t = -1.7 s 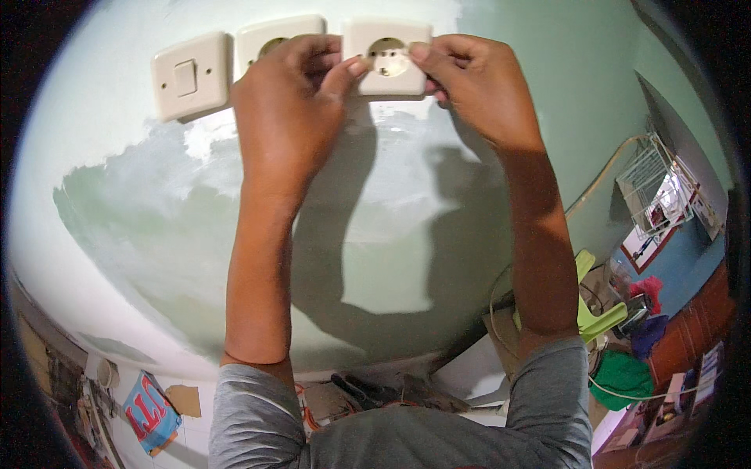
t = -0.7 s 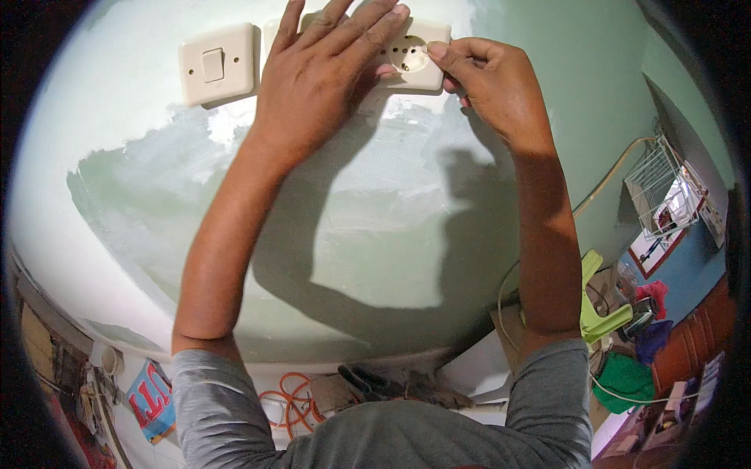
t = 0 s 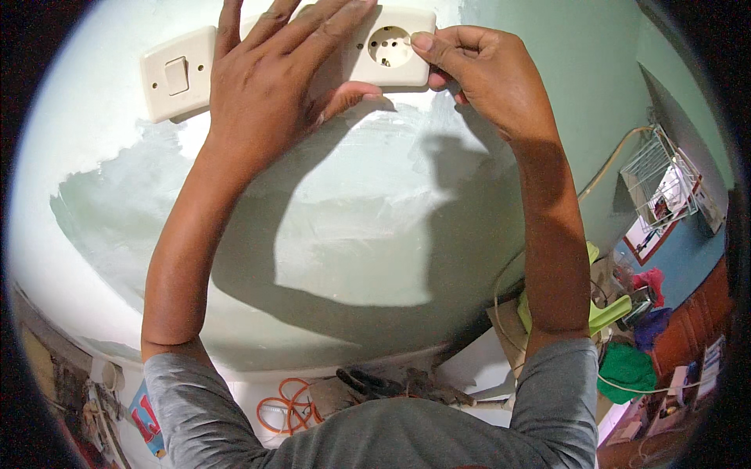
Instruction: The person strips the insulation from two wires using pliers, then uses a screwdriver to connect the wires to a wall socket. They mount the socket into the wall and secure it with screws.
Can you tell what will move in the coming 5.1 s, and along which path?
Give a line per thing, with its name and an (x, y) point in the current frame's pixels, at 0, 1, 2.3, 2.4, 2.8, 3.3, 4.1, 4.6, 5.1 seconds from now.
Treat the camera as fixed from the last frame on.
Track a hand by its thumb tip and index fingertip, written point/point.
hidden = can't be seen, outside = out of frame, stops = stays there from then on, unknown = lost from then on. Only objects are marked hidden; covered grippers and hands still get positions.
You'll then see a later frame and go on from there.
cream square wall socket: (390, 46) (395, 46) (406, 50) (398, 51) (386, 52) (384, 49) (380, 45) (389, 47) (400, 50)
black and yellow screwdriver: hidden hidden hidden hidden hidden (573, 387) (570, 388) (594, 332) (508, 114)
left hand: (378, 90)/outside (357, 85)/(305, 36) (378, 87)/(345, 56) (377, 83)/(341, 59) (371, 73)/(334, 63) unknown
right hand: (411, 46)/(424, 56) (416, 41)/(427, 57) (434, 55)/(442, 55) (425, 61)/(433, 54) (466, 108)/(458, 90) (481, 358)/(478, 350) (564, 406)/(571, 398) (599, 360)/(597, 341) (559, 174)/(551, 132)

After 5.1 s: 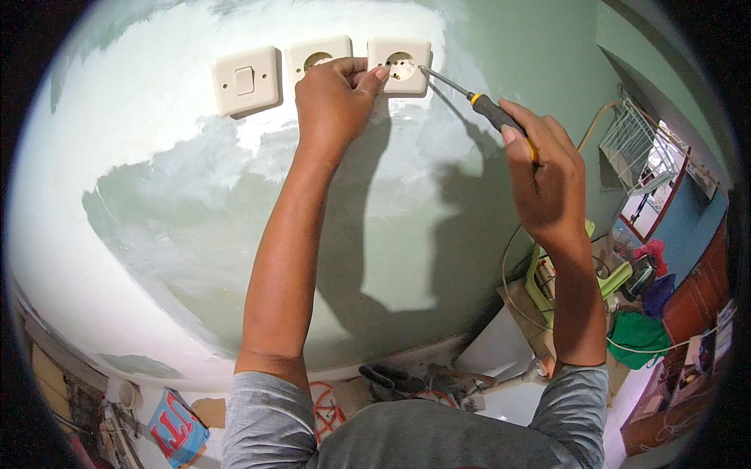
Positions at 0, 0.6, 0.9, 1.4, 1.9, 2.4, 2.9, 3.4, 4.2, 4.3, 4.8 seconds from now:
black and yellow screwdriver: (474, 98) (477, 87) (464, 94) (456, 84) (443, 81) (450, 85) (448, 82) (501, 77) (427, 48) stops
left hand: (383, 73)/(361, 72) (382, 74)/(357, 73) (383, 73)/(358, 73) (381, 73)/(360, 70) (383, 73)/(363, 70) (386, 72)/(364, 70) (387, 71)/(362, 70) (388, 71)/(365, 70) (376, 75)/(345, 71) stops
right hand: (515, 131)/(508, 107) (516, 122)/(512, 100) (500, 126)/(499, 107) (498, 98)/(507, 104) (485, 109)/(470, 86) (485, 119)/(490, 111) (486, 114)/(485, 108) (489, 101)/(501, 98) (411, 69)/(421, 74) (412, 65)/(421, 72) (416, 61)/(424, 74)

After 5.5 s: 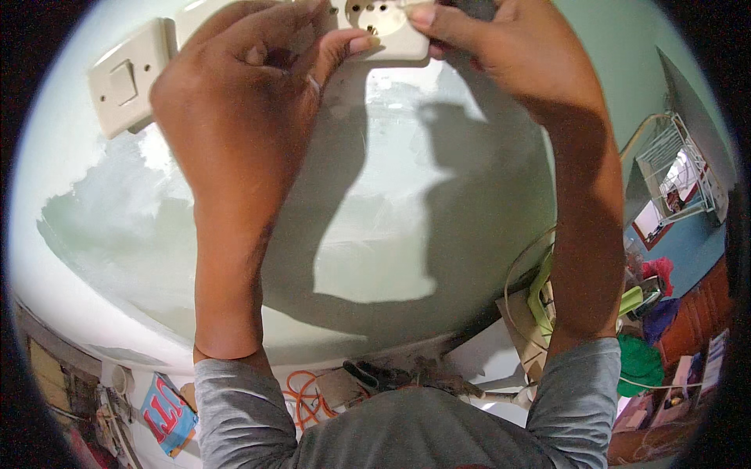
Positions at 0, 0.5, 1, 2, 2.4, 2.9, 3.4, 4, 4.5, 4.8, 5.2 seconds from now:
cream square wall socket: (378, 15) (376, 12) (379, 11) (363, 14) (365, 6) (380, 10) (377, 15) (327, 12) (307, 11) (301, 15) (343, 6)
black and yellow screwdriver: (469, 6) outside outside (468, 11) outside outside outside (489, 221) (506, 259) (513, 215) (447, 96)
left hand: (349, 51)/outside (354, 33)/outside (350, 15)/outside (328, 32)/outside (333, 22)/outside (337, 36)/(303, 11) (370, 58)/outside (327, 70)/outside (307, 77)/outside (301, 78)/outside (297, 78)/outside
right hand: (397, 13)/(414, 23) (408, 15)/(424, 33) (412, 15)/(427, 20) (408, 10)/(424, 33) (403, 7)/(425, 35) (407, 16)/(429, 26) (407, 22)/(424, 30) (476, 219)/(455, 215) (502, 271)/(466, 245) (489, 208)/(445, 160) (430, 105)/(409, 28)

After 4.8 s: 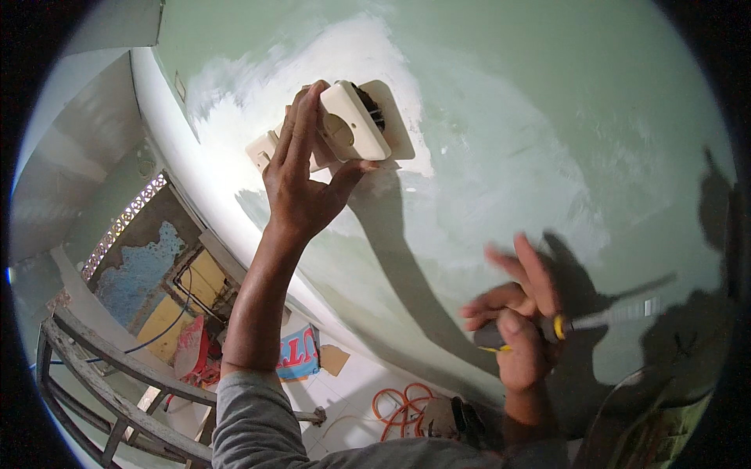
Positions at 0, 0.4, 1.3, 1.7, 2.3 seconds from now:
cream square wall socket: (344, 125) (345, 125) (369, 116) (350, 115) (323, 113)
black and yellow screwdriver: (559, 327) (444, 184) (509, 249) (516, 420) hidden
left hand: (373, 163)/(319, 86) (370, 163)/(321, 85) (388, 153)/(339, 76) unknown
right hand: (507, 308)/(508, 242) (395, 203)/(403, 122) (440, 226)/(445, 176) (501, 420)/(522, 413) unknown

